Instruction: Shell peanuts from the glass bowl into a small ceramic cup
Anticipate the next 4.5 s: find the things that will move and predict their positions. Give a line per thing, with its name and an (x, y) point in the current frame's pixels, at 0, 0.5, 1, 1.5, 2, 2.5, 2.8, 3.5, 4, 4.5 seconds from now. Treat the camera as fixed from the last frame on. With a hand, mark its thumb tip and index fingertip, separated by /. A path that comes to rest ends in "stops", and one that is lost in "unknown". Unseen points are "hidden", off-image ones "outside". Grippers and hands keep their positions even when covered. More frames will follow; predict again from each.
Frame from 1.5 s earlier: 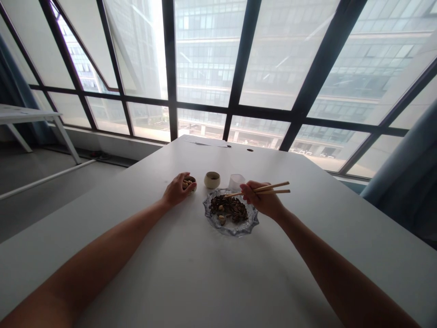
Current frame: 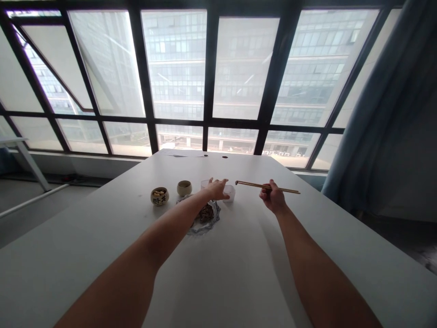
wooden chopsticks: (268, 187) (268, 187) (263, 185) (237, 186) (225, 192) (226, 191) (220, 195) (227, 189) (245, 180) (222, 190)
left hand: (230, 199)/(229, 181) (229, 197)/(233, 175) (229, 200)/(228, 179) (175, 190)/(174, 184) (168, 194)/(158, 183) stops
right hand: (271, 174)/(267, 185) (270, 174)/(265, 185) (267, 171)/(257, 184) (230, 176)/(229, 189) (213, 185)/(218, 197) (212, 186)/(219, 198) (206, 191)/(216, 203) (215, 180)/(220, 194) (235, 170)/(237, 182) (208, 185)/(217, 199)

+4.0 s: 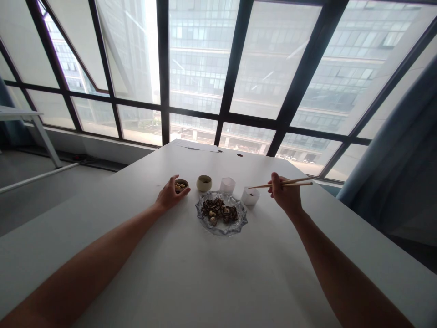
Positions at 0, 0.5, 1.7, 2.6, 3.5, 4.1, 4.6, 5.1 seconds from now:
wooden chopsticks: (281, 184) (256, 192) (256, 193) (257, 193) (254, 197) (255, 195) (256, 195) (271, 183)
left hand: (188, 189)/(179, 176) (189, 188)/(179, 176) (189, 189)/(179, 176) (189, 188)/(179, 176) (189, 188)/(179, 176) (188, 189)/(179, 176) (189, 189)/(179, 176) (204, 187)/(201, 172)
right hand: (272, 172)/(269, 184) (244, 184)/(247, 200) (246, 181)/(245, 197) (246, 181)/(246, 198) (237, 191)/(246, 206) (241, 188)/(245, 203) (242, 187)/(246, 203) (269, 166)/(261, 184)

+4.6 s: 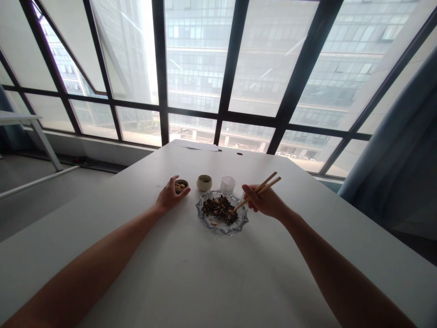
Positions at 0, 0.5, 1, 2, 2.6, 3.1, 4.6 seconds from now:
wooden chopsticks: (256, 193) (271, 181) (276, 190) (270, 189) (262, 194) (246, 201) (256, 191)
pinkish translucent plastic cup: (227, 185) (227, 185) (227, 185) (239, 179) (230, 184) stops
left hand: (189, 189)/(179, 176) (204, 187)/(201, 171) (205, 190)/(214, 173) (236, 187)/(243, 169) (233, 187)/(231, 170) (191, 182)/(188, 174) (188, 191)/(181, 177)
right hand: (241, 186)/(246, 201) (269, 164)/(261, 182) (262, 179)/(259, 191) (257, 182)/(259, 191) (247, 185)/(251, 203) (236, 190)/(238, 206) (248, 179)/(243, 193)

